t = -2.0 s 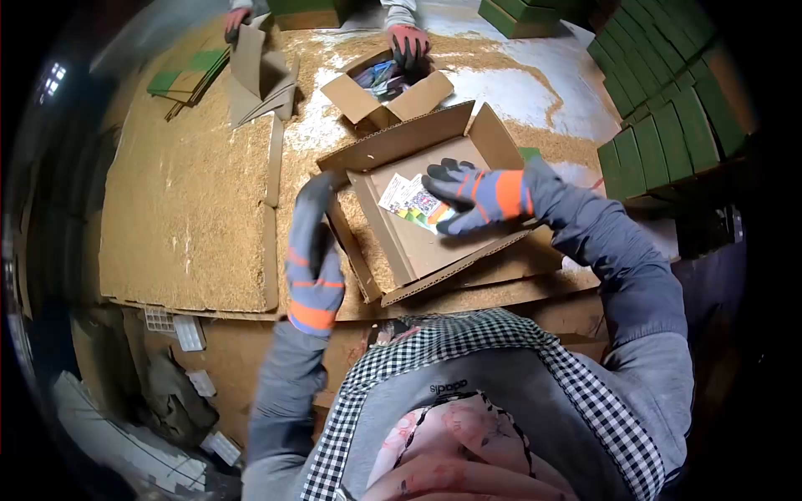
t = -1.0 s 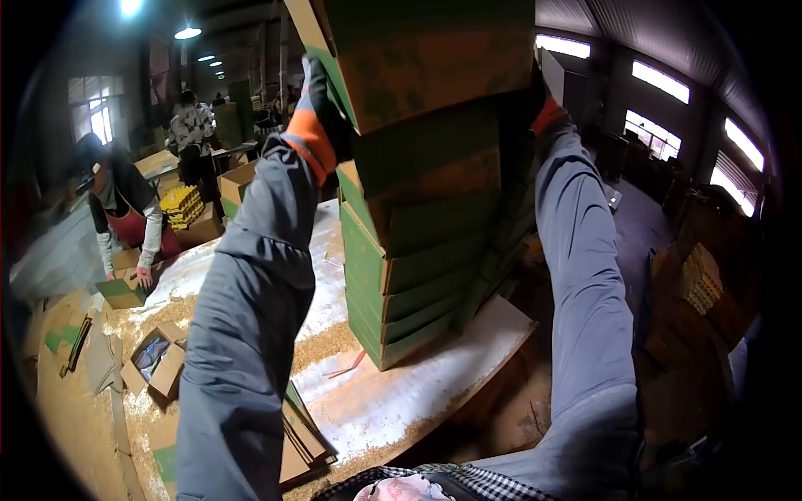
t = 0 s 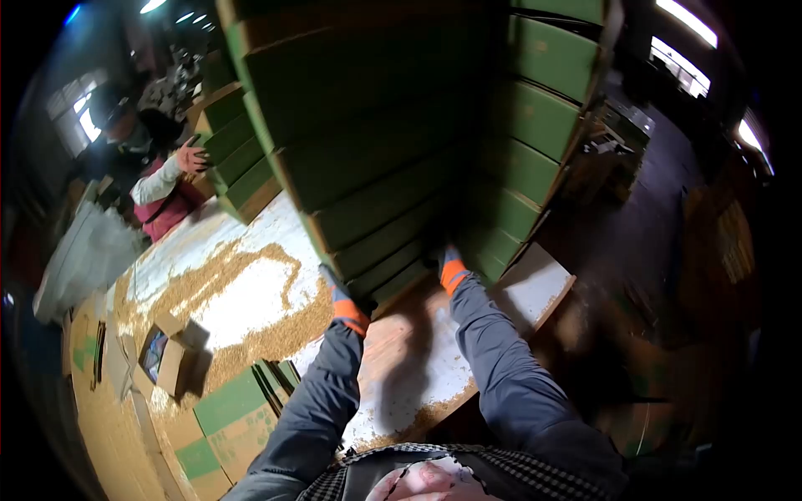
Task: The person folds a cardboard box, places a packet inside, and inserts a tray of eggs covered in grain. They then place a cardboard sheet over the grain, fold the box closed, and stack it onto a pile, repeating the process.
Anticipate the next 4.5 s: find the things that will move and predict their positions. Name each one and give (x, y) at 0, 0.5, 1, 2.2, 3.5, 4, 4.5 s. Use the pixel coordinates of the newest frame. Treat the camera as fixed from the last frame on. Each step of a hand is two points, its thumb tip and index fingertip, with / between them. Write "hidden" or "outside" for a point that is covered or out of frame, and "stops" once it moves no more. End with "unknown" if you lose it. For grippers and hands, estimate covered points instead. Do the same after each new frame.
tall stack of green boxes: (370, 157) (335, 216) stops
green and brown cardboard box: hidden (242, 438) (153, 465) (184, 465) (172, 471) (156, 478) (164, 470)
white egg tray covered in grain: hidden hidden hidden (94, 443) (81, 420) (130, 482) (160, 480)
left hand: (325, 264)/(352, 261) (187, 443)/(156, 442) (118, 485)/(112, 473) (135, 483)/(121, 469) (140, 486)/(130, 474) (123, 477)/(122, 467) (126, 477)/(123, 468)
right hand: (449, 226)/(438, 222) (276, 404)/(279, 375) (155, 498)/(134, 487) (165, 437)/(145, 427) (73, 376)/(71, 372) (111, 454)/(113, 446) (140, 461)/(130, 455)

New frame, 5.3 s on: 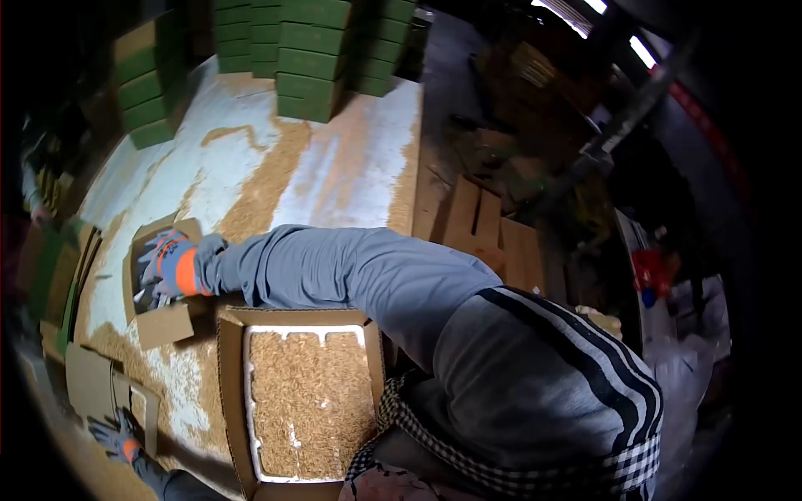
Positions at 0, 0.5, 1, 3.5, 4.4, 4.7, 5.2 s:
green and brown cardboard box: (305, 401) (305, 401) (305, 401) (347, 166) (440, 320) stops
brown cardboard sheet: (92, 382) (127, 410) (170, 406) (334, 158) stops
colourful printed packet: hidden (179, 260) (230, 209) (318, 152) (328, 148) stops
green and brown cardboard box: hidden hidden hidden (336, 351) (316, 375) (299, 424) (273, 421)
left hand: (119, 411)/(92, 417) (148, 438)/(118, 441) (184, 488)/(179, 477) (368, 240)/(338, 232) outside (480, 364)/(441, 360) (280, 416)/(241, 402)
right hand: (160, 290)/(150, 277) (239, 274)/(224, 254) (266, 231)/(248, 218) (365, 119)/(356, 120) (377, 370)/(366, 408) (270, 393)/(205, 420) (341, 345)/(294, 352)

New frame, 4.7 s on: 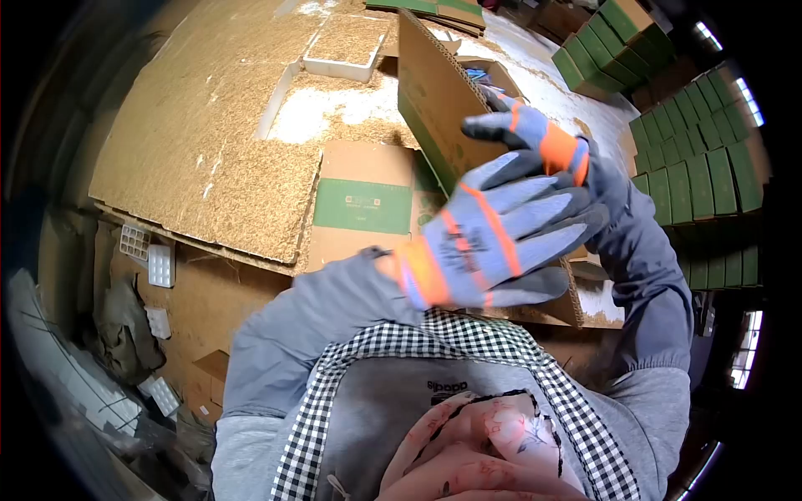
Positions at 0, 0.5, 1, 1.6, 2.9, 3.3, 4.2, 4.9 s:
green and brown cardboard box: (464, 157) (420, 157) (478, 194) (348, 210) (407, 204) (405, 191) (405, 191) (580, 200)
white egg tray covered in grain: hidden hidden hidden (293, 207) (402, 217) (401, 203) hidden hidden
brown cardboard sheet: (419, 47) (419, 47) (419, 47) (419, 47) (419, 47) (419, 47) (404, 202) (571, 211)
colourful printed packet: hidden hidden hidden hidden hidden (479, 82) (420, 184) (603, 240)
left hand: (553, 292)/(596, 217) (434, 159)/(455, 124) (328, 176)/(299, 131) (316, 232)/(301, 172) (331, 186)/(312, 153) (308, 104)/(304, 94) (351, 208)/(372, 208) (511, 220)/(516, 199)
right hand: (488, 139)/(459, 86) (508, 211)/(495, 175) (524, 232)/(527, 207) (281, 159)/(279, 133) (443, 191)/(453, 176) (482, 84)/(486, 79) (447, 212)/(448, 187) (633, 276)/(624, 252)

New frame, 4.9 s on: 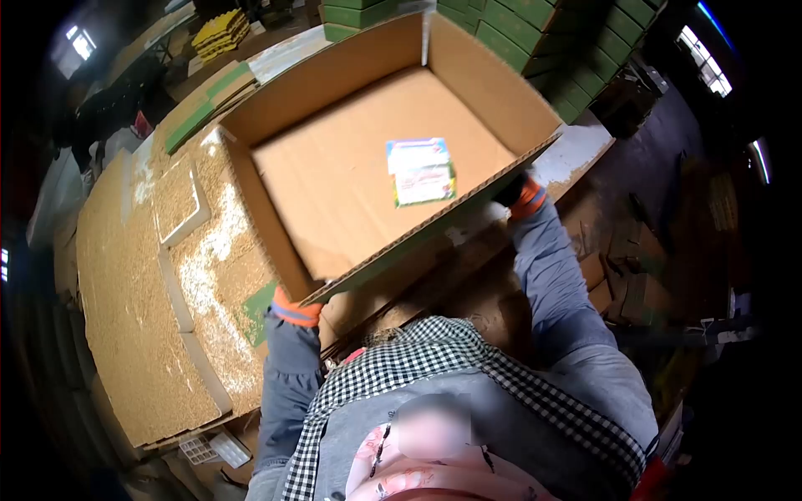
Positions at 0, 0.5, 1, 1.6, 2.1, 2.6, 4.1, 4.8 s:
green and brown cardboard box: (382, 157) (481, 115) (452, 120) stops
brown cardboard sheet: (382, 175) (476, 124) (483, 115) stops
colourful printed packet: (421, 172) (495, 126) stops
green and brown cardboard box: (310, 262) (310, 262) (329, 275) (221, 280) (199, 303) (226, 320) (232, 333) (209, 336)
white egg tray covered in grain: (179, 200) (179, 200) (179, 200) (179, 200) (179, 200) (179, 200) (190, 358) (220, 336)
left hand: (314, 257)/(318, 228) (428, 157)/(432, 152) (274, 352)/(245, 362) (133, 399)/(111, 370) (158, 317)/(147, 310) (143, 362)/(123, 348) (153, 358)/(153, 347) (138, 310)/(127, 290)
right hand: (511, 148)/(483, 138) (529, 126)/(522, 121) (398, 220)/(397, 193) (153, 328)/(126, 298) (184, 333)/(185, 295) (254, 318)/(238, 292) (161, 311)/(158, 305) (260, 146)/(267, 131)

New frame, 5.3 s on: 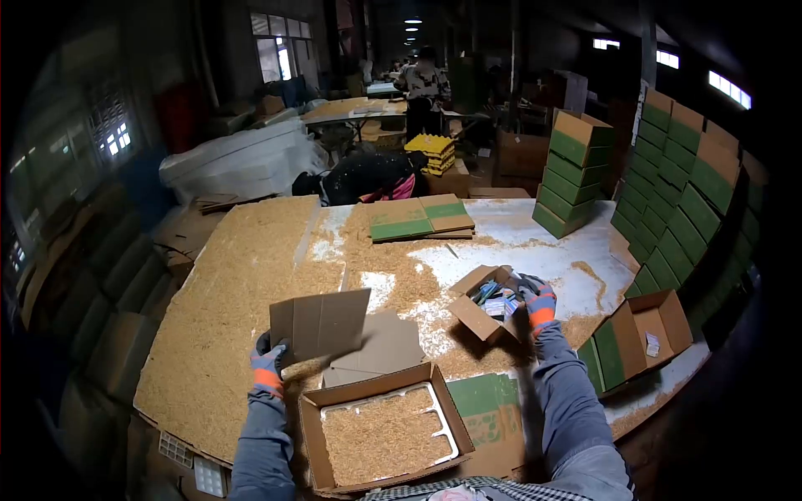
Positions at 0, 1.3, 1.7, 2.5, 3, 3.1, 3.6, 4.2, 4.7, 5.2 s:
green and brown cardboard box: (383, 432) (686, 303) (662, 312) (656, 316) stops
brown cardboard sheet: (320, 326) (683, 313) (662, 310) hidden hidden hidden hidden hidden hidden hidden
colourful printed packet: (516, 281) (703, 324) (678, 318) (680, 335) (681, 358) (681, 358) hidden hidden hidden hidden
green and brown cardboard box: (482, 420) (482, 420) (482, 420) (409, 411) (368, 404) (363, 408) (356, 426) (392, 451) (392, 449) (368, 447)
white egg tray covered in grain: hidden hidden hidden hidden hidden hidden hidden hidden (269, 377) (303, 358)
left hand: (290, 345)/(285, 335) (644, 355)/(646, 341) (616, 361)/(613, 340) outside/(472, 471) (382, 414)/(372, 408) (360, 417)/(350, 411) (366, 435)/(354, 421) (287, 432)/(281, 407) (348, 453)/(322, 423) (337, 453)/(313, 424)
right hand: (521, 287)/(525, 275) (712, 328)/(710, 316) (691, 332)/(696, 324) (411, 411)/(407, 371) (425, 454)/(420, 413) (429, 447)/(417, 411) (417, 467)/(421, 440) (439, 437)/(440, 420) (321, 374)/(308, 369) (324, 365)/(333, 354)

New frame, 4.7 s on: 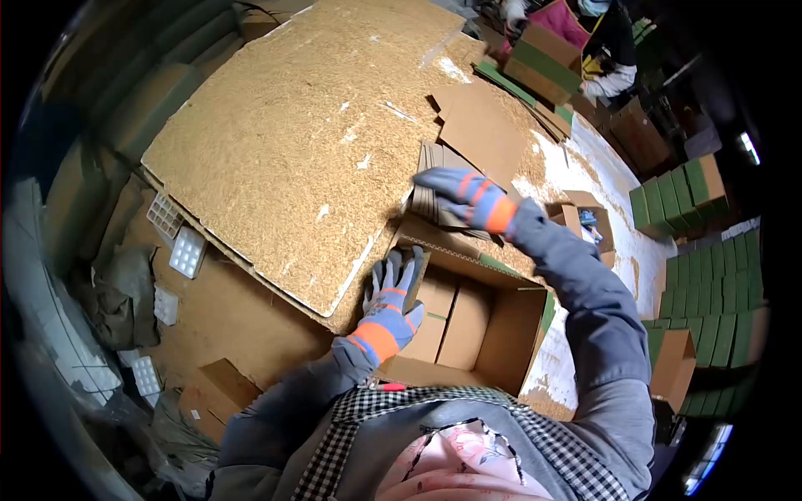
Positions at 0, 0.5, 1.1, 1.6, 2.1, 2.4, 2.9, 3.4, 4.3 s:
green and brown cardboard box: (464, 323) (447, 311) (456, 312) (459, 317) (453, 321) stops
white egg tray covered in grain: (376, 169) (386, 162) (538, 168) (457, 325) (446, 313) (429, 320) stops
brown cardboard sheet: hidden hidden hidden hidden (520, 140) (520, 140) (527, 148) (511, 175) (483, 347)
colourful printed packet: hidden hidden hidden hidden hidden (591, 222) (561, 358) (575, 333) (474, 355)
left hand: (420, 307)/(411, 257) (414, 304)/(403, 254) (411, 271)/(403, 224) (391, 270)/(396, 248) (458, 359)/(492, 334) (505, 349)/(512, 328) (505, 162)/(521, 158) (491, 211)/(514, 199) (345, 285)/(347, 257)
right hand: (452, 199)/(437, 184) (406, 181)/(418, 174) (605, 176)/(589, 153) (487, 273)/(471, 260) (601, 227)/(608, 209) (589, 231)/(591, 226) (569, 360)/(575, 350) (582, 343)/(597, 333) (500, 361)/(506, 337)

